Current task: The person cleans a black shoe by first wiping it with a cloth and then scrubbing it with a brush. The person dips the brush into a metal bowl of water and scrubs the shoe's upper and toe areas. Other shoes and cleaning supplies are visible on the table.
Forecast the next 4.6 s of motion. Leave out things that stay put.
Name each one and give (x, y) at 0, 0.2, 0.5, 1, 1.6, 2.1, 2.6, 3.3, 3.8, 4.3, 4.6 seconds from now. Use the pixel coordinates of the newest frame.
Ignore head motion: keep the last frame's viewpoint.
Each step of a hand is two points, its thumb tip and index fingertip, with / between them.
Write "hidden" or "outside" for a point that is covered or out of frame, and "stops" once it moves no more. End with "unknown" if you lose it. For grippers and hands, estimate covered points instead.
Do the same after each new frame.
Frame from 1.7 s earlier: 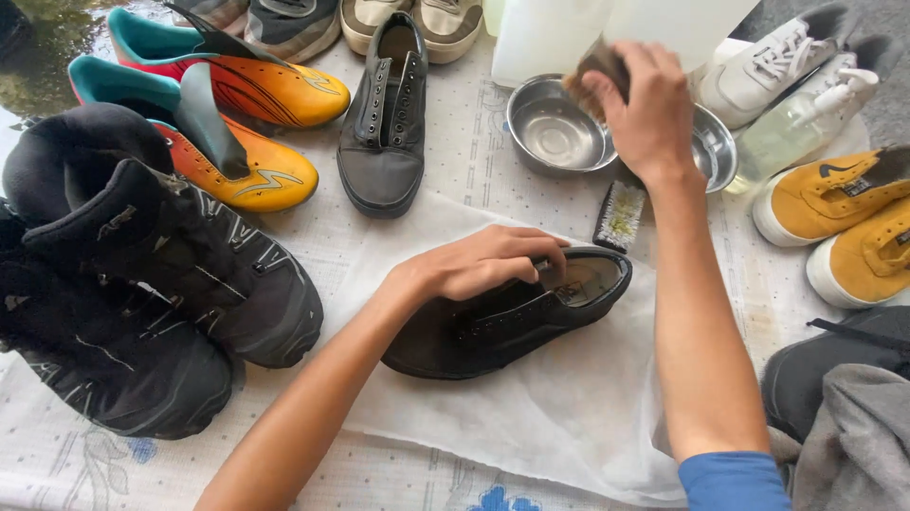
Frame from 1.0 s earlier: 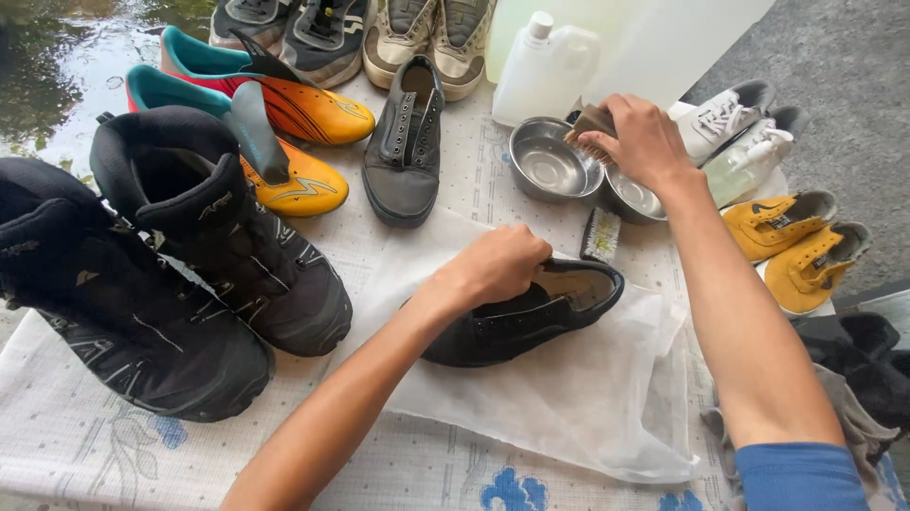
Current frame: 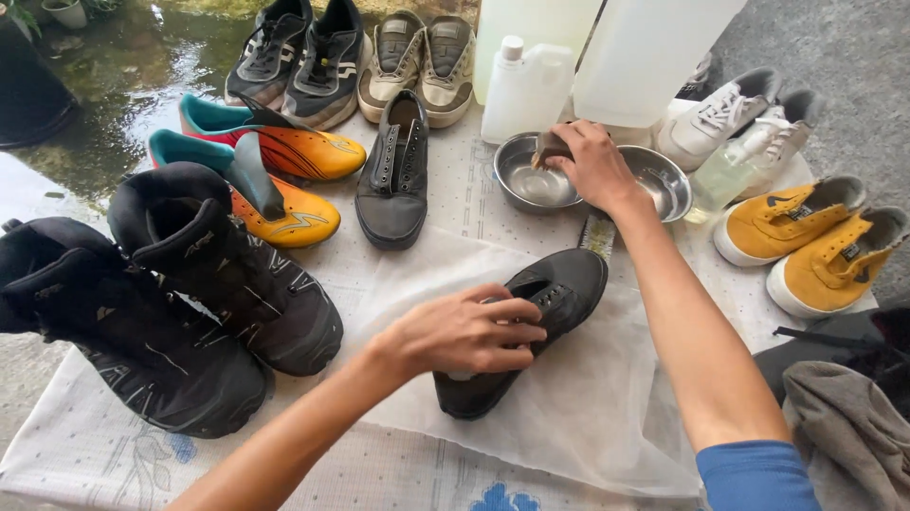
black laceless low-top sneaker: (529, 326) (540, 325) (531, 320) (522, 310) (522, 308) stops
wooden brush with tan bristles: (552, 148) (550, 148) (551, 138) (640, 160) (639, 170) (661, 146) (665, 148) (664, 161) stops
left hand: (532, 346)/(511, 356) (524, 392)/(560, 380) (489, 402)/(541, 365) (460, 303)/(482, 254) (447, 281)/(463, 259) (448, 301)/(453, 275) (453, 297)/(465, 284) (451, 294)/(464, 282) (454, 301)/(465, 288) stops
right hand: (546, 160)/(552, 132) (548, 160)/(547, 135) (546, 150)/(549, 118) (645, 168)/(645, 141) (642, 175)/(641, 152) (661, 153)/(673, 126) (664, 149)/(679, 129) (669, 170)/(675, 146) stops

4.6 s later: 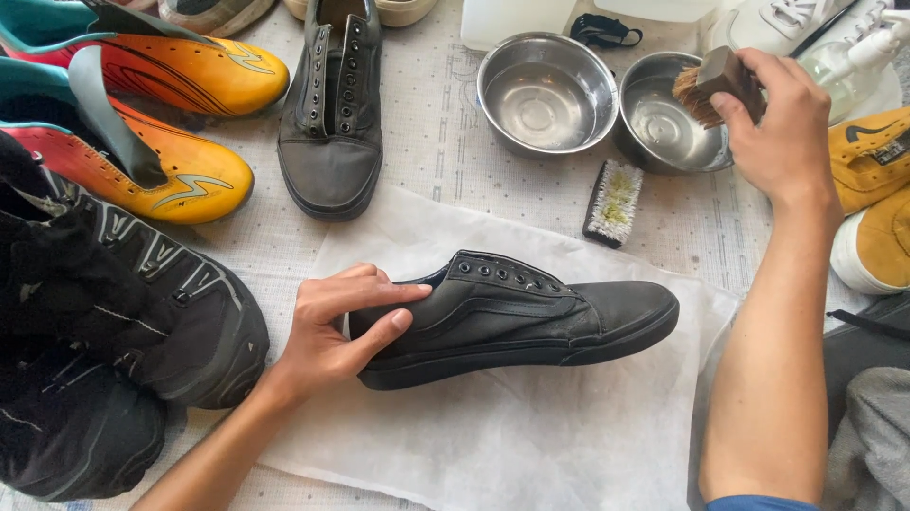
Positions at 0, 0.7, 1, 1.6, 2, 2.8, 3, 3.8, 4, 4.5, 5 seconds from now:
black laceless low-top sneaker: (509, 322) (506, 324) (507, 323) (510, 322) (508, 321) (525, 348) (526, 355) (516, 338) stops
wooden brush with tan bristles: (715, 87) (764, 49) (713, 82) (710, 84) (725, 74) (722, 70) (732, 65) (687, 79) (684, 78) (701, 75) outside
left hand: (411, 311)/(425, 291) (410, 316)/(426, 296) (411, 311)/(427, 291) (411, 311)/(427, 291) (412, 311)/(428, 290) (438, 348)/(500, 289) (441, 355)/(525, 336) (453, 354)/(528, 321) (489, 343)/(523, 302) (488, 337)/(527, 291) (471, 383)/(520, 288)
right hand: (722, 98)/(732, 59) (748, 44)/(799, 5) (707, 83)/(732, 48) (713, 87)/(728, 61) (729, 80)/(748, 42) (720, 66)/(739, 45) (730, 65)/(757, 32) (681, 79)/(697, 44) (683, 79)/(699, 42) (710, 89)/(720, 43) (819, 26)/outside

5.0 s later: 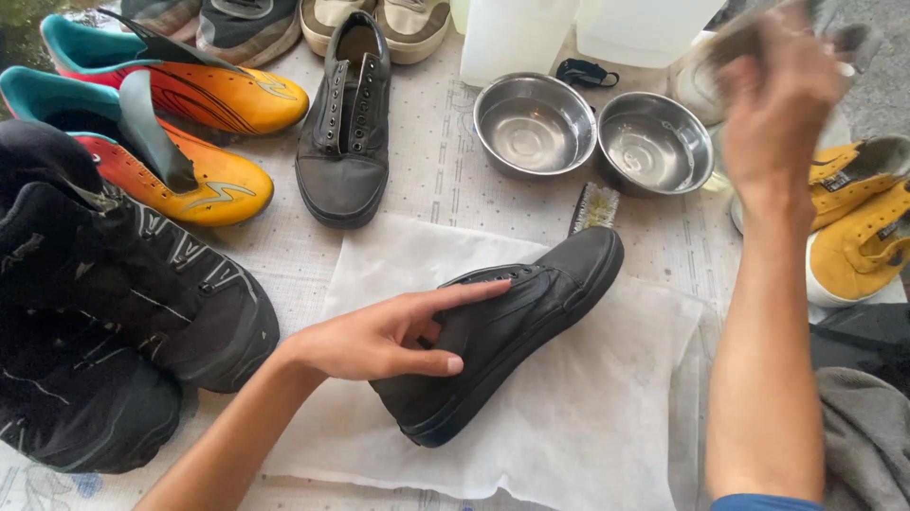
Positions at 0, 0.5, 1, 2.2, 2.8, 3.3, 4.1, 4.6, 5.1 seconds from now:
wooden brush with tan bristles: (746, 47) (701, 98) hidden (668, 154) (747, 276) (704, 320) (499, 387) (495, 388) (510, 371)
left hand: (461, 368)/(505, 288) (448, 368)/(497, 282) (433, 374)/(497, 282) (430, 375)/(493, 281) (443, 384)/(496, 282) (445, 381)/(502, 286) (445, 376)/(496, 290) (442, 369)/(496, 277) (438, 369)/(494, 272)
right hand: (749, 75)/(782, 31) (708, 98)/(728, 68) unknown

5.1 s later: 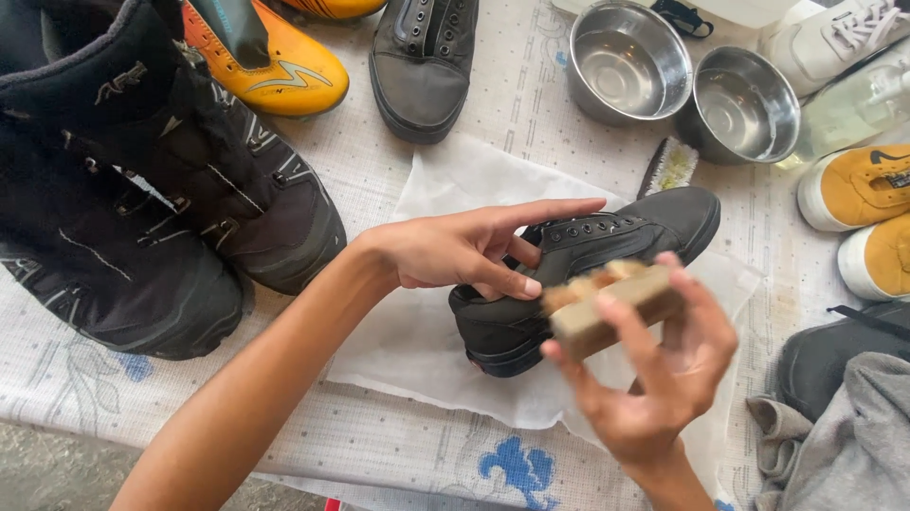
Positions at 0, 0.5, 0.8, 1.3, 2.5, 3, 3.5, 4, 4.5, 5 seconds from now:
wooden brush with tan bristles: (611, 305) (629, 304) (628, 308) (583, 334) (630, 277) (605, 292) (610, 283) (634, 267) (668, 253) (687, 249)
left hand: (536, 294)/(601, 204) (532, 292)/(600, 218) (534, 293)/(600, 222) (532, 293)/(600, 223) (534, 278)/(576, 216) (535, 277)/(578, 227) (526, 284)/(578, 206) (541, 287)/(585, 202) (537, 290)/(583, 187) (540, 292)/(586, 189)
right hand: (553, 339)/(602, 300) (546, 335)/(609, 314) (545, 335)/(608, 318) (535, 329)/(581, 334) (572, 314)/(610, 269) (572, 326)/(597, 270) (583, 320)/(615, 255) (597, 293)/(644, 236) (609, 280)/(656, 228) (619, 278)/(666, 223)

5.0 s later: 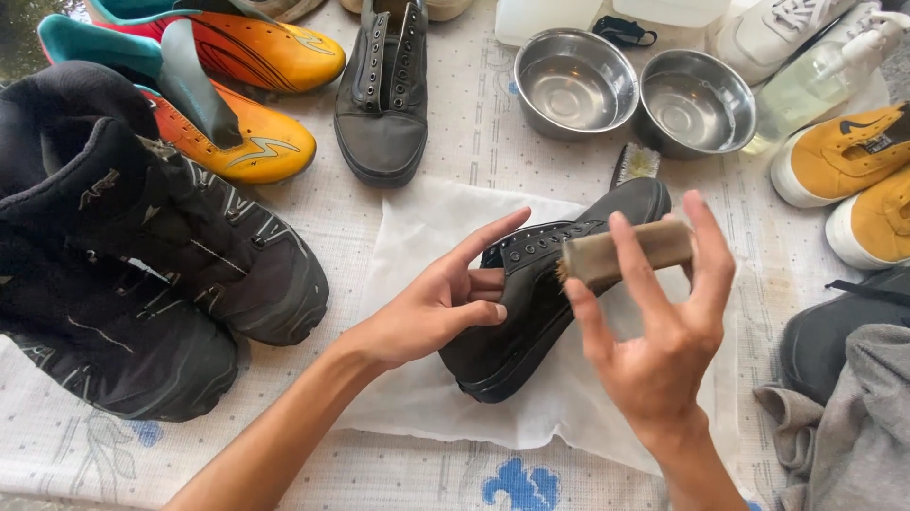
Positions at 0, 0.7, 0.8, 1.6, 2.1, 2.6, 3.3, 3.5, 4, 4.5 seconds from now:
black laceless low-top sneaker: (543, 287) (534, 283) (535, 282) (550, 289) (552, 294) (548, 295) (550, 301) (555, 305) stops
wooden brush with tan bristles: (626, 253) (600, 267) (601, 265) (655, 247) (666, 237) (619, 273) (660, 260) (640, 277) (690, 242) (705, 259)
left hand: (502, 312)/(532, 210) (495, 306)/(526, 214) (497, 306)/(528, 215) (506, 319)/(534, 218) (510, 327)/(548, 216) (515, 309)/(570, 199) (540, 346)/(585, 194) (529, 345)/(598, 202) (506, 314)/(592, 192) (493, 299)/(582, 194)
right hand: (570, 289)/(602, 231) (554, 319)/(587, 258) (556, 307)/(595, 250) (609, 286)/(641, 231) (615, 275)/(646, 215) (600, 313)/(627, 241) (621, 295)/(655, 239) (620, 308)/(655, 249) (647, 280)/(684, 224) (705, 296)/(734, 228)

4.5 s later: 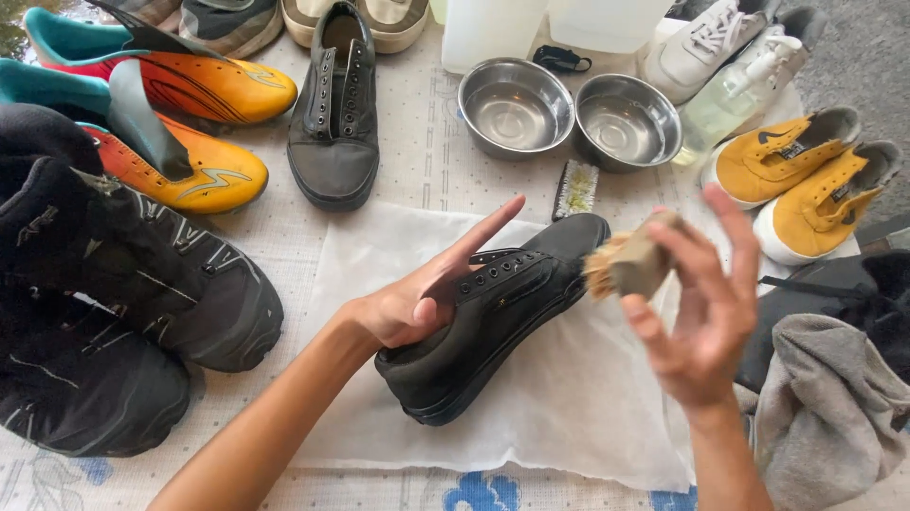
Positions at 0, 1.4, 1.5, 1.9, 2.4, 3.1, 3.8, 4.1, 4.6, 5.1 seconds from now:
wooden brush with tan bristles: (630, 261) (598, 299) (576, 263) (611, 301) (594, 269) (556, 282) (594, 283) (597, 293) (557, 313) (510, 338)
left hand: (423, 306)/(517, 207) (433, 259)/(515, 192) (431, 257)/(515, 193) (426, 251)/(511, 190) (426, 251)/(512, 191) (420, 255)/(511, 189) (431, 258)/(509, 194) (420, 307)/(502, 211) (464, 360)/(483, 210) (455, 364)/(476, 210)
right hand: (631, 294)/(653, 231) (617, 326)/(580, 270) (601, 320)/(573, 259) (634, 320)/(586, 269) (625, 303)/(585, 253) (552, 323)/(572, 255) (546, 326)/(589, 275) (550, 335)/(593, 280) (526, 354)/(564, 299) (493, 371)/(517, 315)

